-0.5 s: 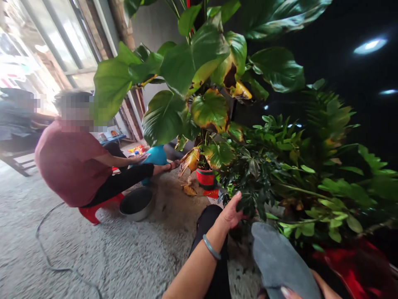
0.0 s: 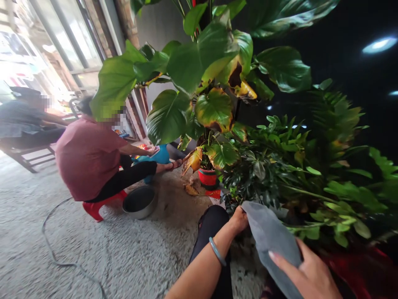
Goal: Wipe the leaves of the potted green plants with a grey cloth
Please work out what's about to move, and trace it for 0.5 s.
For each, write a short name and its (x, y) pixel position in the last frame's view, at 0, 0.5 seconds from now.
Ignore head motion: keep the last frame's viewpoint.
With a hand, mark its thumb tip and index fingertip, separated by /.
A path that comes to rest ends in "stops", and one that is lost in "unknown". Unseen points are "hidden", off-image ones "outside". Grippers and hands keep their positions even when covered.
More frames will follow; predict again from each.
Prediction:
grey cloth with yellow-green patch: (275, 245) (285, 244)
right hand: (279, 242)/(286, 237) (285, 236)/(296, 240)

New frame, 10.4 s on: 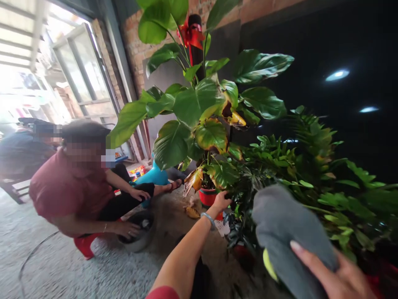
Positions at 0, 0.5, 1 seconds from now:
grey cloth with yellow-green patch: (291, 237) (268, 216) (261, 201)
left hand: (231, 202)/(233, 195) (234, 213)/(233, 205) (230, 201)/(235, 204)
right hand: (289, 241)/(289, 240) (267, 219)/(272, 221) (259, 207)/(264, 209)

